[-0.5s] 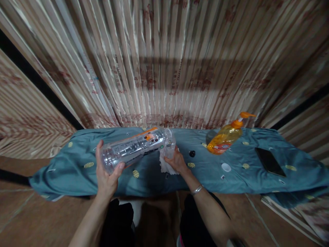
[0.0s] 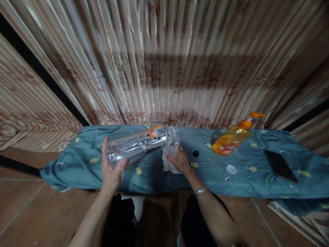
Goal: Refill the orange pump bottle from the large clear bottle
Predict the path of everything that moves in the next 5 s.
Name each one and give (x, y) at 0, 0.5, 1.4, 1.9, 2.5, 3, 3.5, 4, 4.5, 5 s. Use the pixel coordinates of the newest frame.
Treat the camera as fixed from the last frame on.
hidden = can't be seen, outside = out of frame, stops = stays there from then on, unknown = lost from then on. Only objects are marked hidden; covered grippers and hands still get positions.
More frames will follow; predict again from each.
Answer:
large clear bottle with orange label: hidden hidden (145, 146) (143, 146) (143, 147) (141, 146) (139, 146) stops

